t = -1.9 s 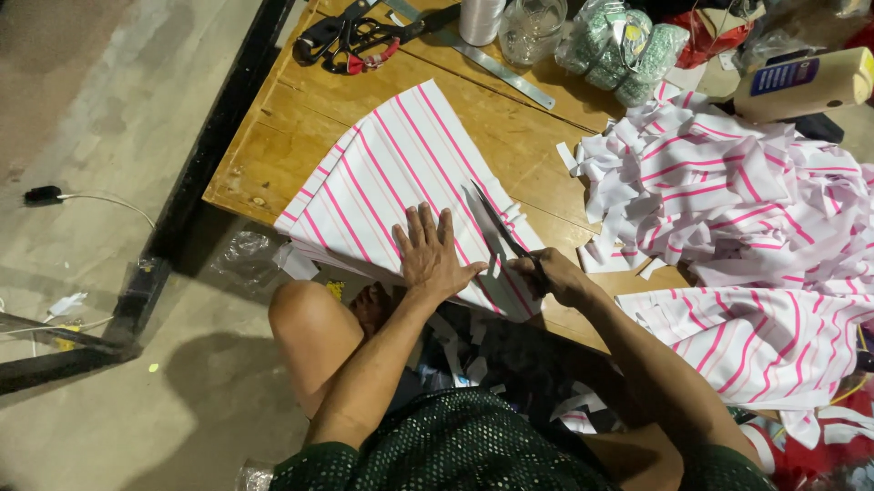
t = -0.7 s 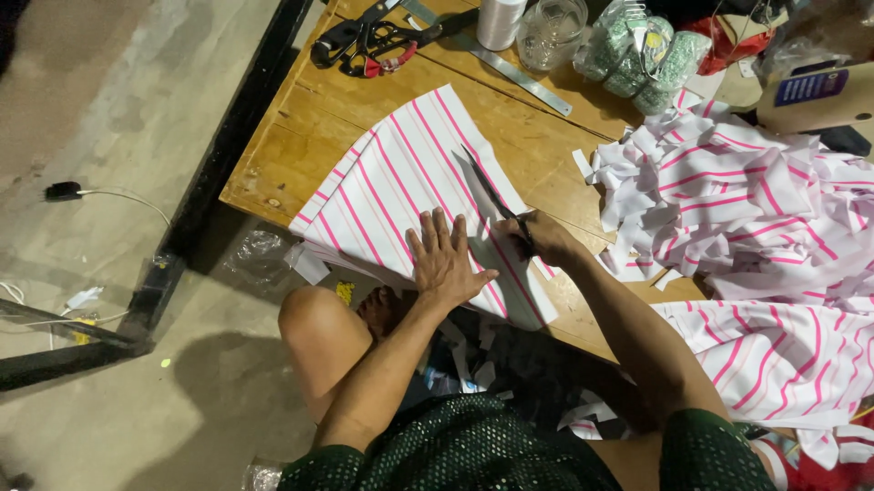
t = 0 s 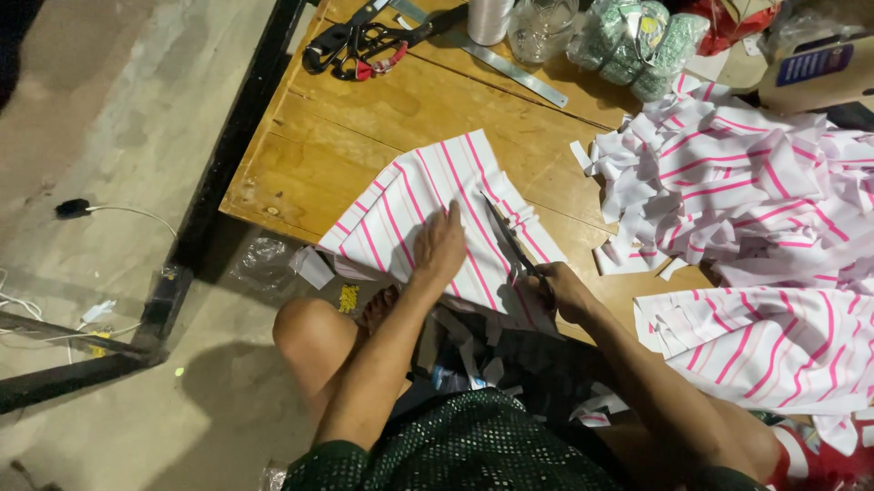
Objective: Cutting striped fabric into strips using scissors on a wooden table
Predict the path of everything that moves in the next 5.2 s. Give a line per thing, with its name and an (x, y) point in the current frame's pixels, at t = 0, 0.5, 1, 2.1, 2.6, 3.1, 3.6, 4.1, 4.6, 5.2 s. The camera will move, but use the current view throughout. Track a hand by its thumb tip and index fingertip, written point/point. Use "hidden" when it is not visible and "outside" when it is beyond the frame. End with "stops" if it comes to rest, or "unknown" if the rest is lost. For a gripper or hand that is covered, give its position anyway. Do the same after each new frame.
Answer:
large black tailor scissors: (520, 255) (524, 256) (515, 244) (496, 215) (491, 207) (488, 201) (480, 237) (466, 236) (488, 233) (500, 239)
pink-striped white fabric sheet: (437, 229) (443, 232) (442, 235) (441, 238) (439, 238) (437, 239) (422, 239) (416, 224) stops
pink-striped fabric strip: hidden hidden hidden hidden hidden (506, 202) (506, 202) (513, 203) (579, 178) hidden
left hand: (463, 237)/(458, 207) (472, 215)/(442, 166) (471, 217)/(441, 166) (471, 218)/(443, 166) (470, 218)/(441, 165) (469, 217)/(440, 164) (432, 168)/(419, 143) (510, 204)/(494, 170) (576, 171)/(575, 167) (558, 196)/(559, 176)
right hand: (518, 284)/(530, 293) (517, 278)/(530, 289) (508, 262)/(524, 273) (488, 234)/(504, 246) (487, 227)/(503, 237) (480, 216)/(499, 228) (492, 271)/(491, 264) (487, 255)/(488, 255) (501, 252)/(503, 253) (518, 244)/(518, 251)

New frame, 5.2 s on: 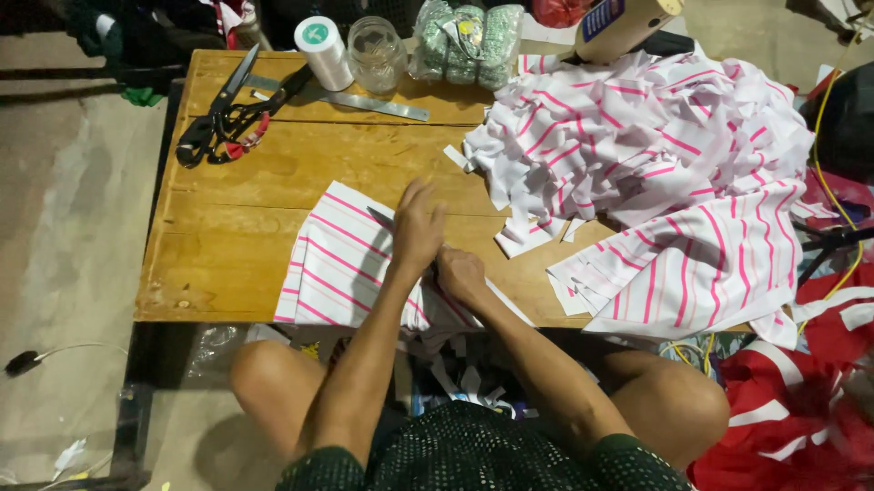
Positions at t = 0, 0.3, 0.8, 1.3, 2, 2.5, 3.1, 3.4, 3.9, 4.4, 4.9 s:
large black tailor scissors: (426, 255) (425, 240) (412, 249) (396, 216) (500, 291) (517, 328) (504, 301) (499, 306) (501, 304) (493, 297) (484, 297)
pink-striped white fabric sheet: (362, 266) (375, 267) (350, 247) (340, 233) (334, 229) (336, 227) (337, 226) (336, 226) (338, 226) (340, 228) (343, 232)
left hand: (443, 203)/(438, 185) (366, 278)/(330, 257) (333, 218)/(306, 194) (314, 188)/(287, 165) (366, 223)/(336, 201) (437, 285)/(398, 251) (439, 287)/(399, 250) (440, 288)/(399, 250) (443, 291)/(401, 251) (446, 296)/(404, 254) (449, 302)/(407, 259)
right hand: (444, 254)/(448, 260) (454, 263)/(456, 261) (428, 263)/(435, 257) (413, 231)/(420, 222) (512, 329)/(528, 328) (521, 359)/(539, 358) (510, 340)/(528, 345) (497, 345)/(518, 352) (503, 343)/(523, 348) (499, 335)/(519, 343) (489, 333)/(508, 339)

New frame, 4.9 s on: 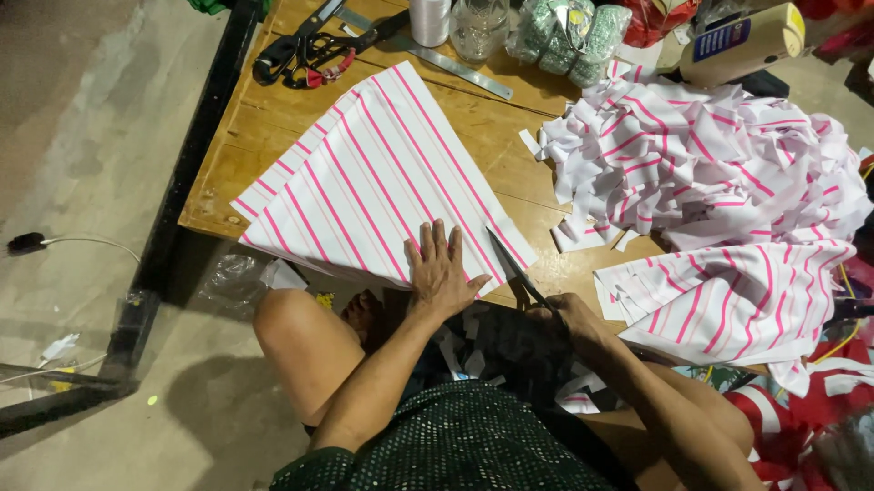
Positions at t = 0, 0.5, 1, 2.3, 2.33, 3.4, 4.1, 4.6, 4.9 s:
large black tailor scissors: (526, 281) (517, 274) (508, 268) (494, 247) (494, 247) (495, 254) (493, 259) (488, 242) (480, 227)
pink-striped white fabric sheet: (385, 190) (386, 193) (387, 198) (387, 201) (387, 200) (387, 211) stops
left hand: (489, 279)/(456, 228) (490, 286)/(459, 236) (493, 295)/(462, 244) (476, 266)/(455, 231) (469, 254)/(450, 220) (459, 220)/(433, 179) unknown
right hand: (525, 315)/(539, 326) (512, 309)/(520, 321) (503, 297)/(513, 311) (490, 269)/(500, 279) (490, 268)/(500, 279) (486, 268)/(500, 283) (485, 276)/(496, 291) (479, 259)/(492, 271) (477, 241)/(489, 255)

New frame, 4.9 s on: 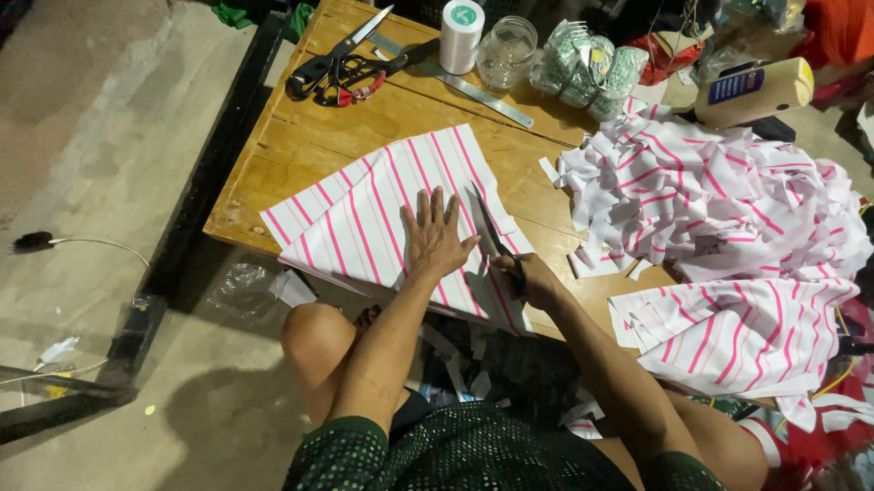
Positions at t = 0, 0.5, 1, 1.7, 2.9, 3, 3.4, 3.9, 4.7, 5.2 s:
large black tailor scissors: (498, 244) (495, 230) (491, 220) (486, 209) (474, 182) (472, 177) (479, 178) (470, 238) (477, 249) (481, 250)
pink-striped white fabric sheet: (407, 226) (406, 225) (405, 223) (406, 225) (400, 223) (399, 223) (398, 226) (391, 212) (408, 219) (408, 219)
pink-striped fabric strip: hidden hidden hidden hidden (499, 217) (499, 217) (499, 217) (499, 217) (530, 181) (613, 169)
left hand: (478, 238)/(455, 197) (480, 237)/(456, 197) (475, 239)/(456, 197) (467, 243)/(458, 196) (470, 239)/(456, 197) (470, 238)/(455, 201) (471, 235)/(456, 197) (437, 195)/(430, 173) (556, 184)/(560, 175) (603, 169)/(615, 153)
right hand: (496, 258)/(506, 273) (488, 239)/(500, 257) (479, 227)/(491, 246) (475, 223)/(486, 239) (466, 194)/(476, 208) (464, 188)/(474, 203) (470, 187)/(476, 200) (475, 272)/(478, 267) (482, 271)/(486, 270) (485, 274)/(489, 272)

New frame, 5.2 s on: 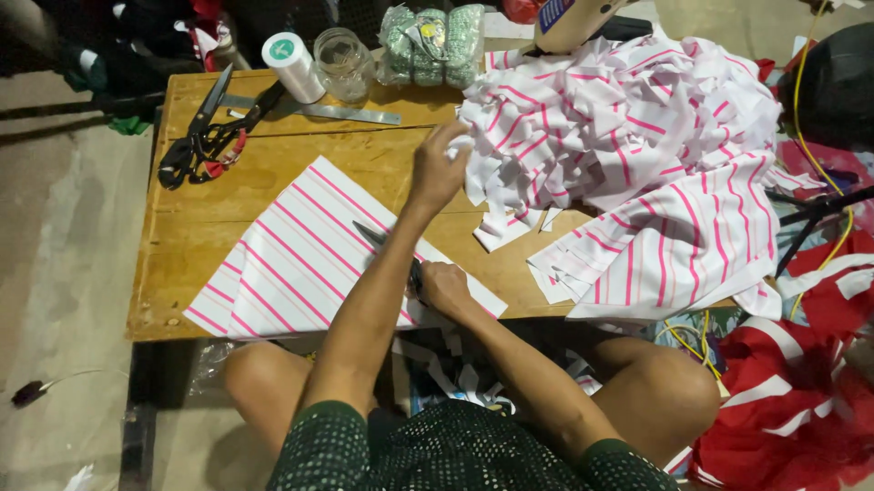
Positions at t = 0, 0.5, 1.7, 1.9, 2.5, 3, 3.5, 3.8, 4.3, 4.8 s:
large black tailor scissors: (408, 259) (408, 256) (440, 264) (482, 298) (495, 320) (480, 310) (474, 304) (467, 296) (453, 288) (446, 285)
pink-striped white fabric sheet: (325, 259) (332, 265) (312, 234) (308, 237) stops
left hand: (463, 147)/(466, 127) (331, 242)/(298, 224) (316, 196)/(295, 176) (393, 255)/(369, 231) (425, 289)/(388, 257) (427, 291)/(389, 258) (431, 293)/(390, 258) (432, 293)/(391, 258) stops
right hand: (419, 281)/(425, 276) (435, 284)/(438, 274) (452, 302)/(465, 301) (492, 340)/(512, 341) (510, 359)/(531, 362) (475, 344)/(500, 353) (476, 344)/(502, 352) (475, 338)/(498, 346) (454, 327)/(475, 333) (446, 322)/(470, 330)

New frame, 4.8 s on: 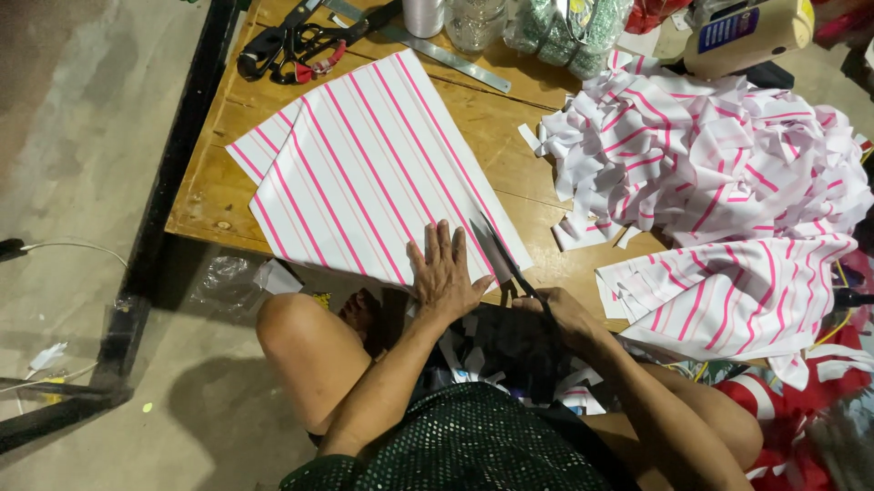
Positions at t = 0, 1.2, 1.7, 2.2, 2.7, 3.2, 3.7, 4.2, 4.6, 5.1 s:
large black tailor scissors: (515, 270) (502, 257) (494, 243) (487, 228) (482, 226) (491, 248) (503, 275) (497, 270) (495, 254) (489, 240)
pink-striped white fabric sheet: (374, 180) (373, 187) (373, 191) (372, 191) (365, 190) (372, 199) (386, 219) stops
left hand: (493, 280)/(460, 230) (484, 301)/(464, 244) (485, 307)/(466, 249) (490, 305)/(467, 263) (433, 175)/(410, 138) (442, 200)/(419, 161) (455, 231)/(433, 189) stops
right hand: (507, 307)/(524, 320) (491, 280)/(505, 292) (487, 264)/(504, 277) (479, 248)/(493, 261) (475, 250)/(485, 263) (485, 272)/(496, 286) (495, 297)/(508, 311) (491, 294)/(502, 308) (484, 275)/(496, 290) (480, 261)/(493, 275)

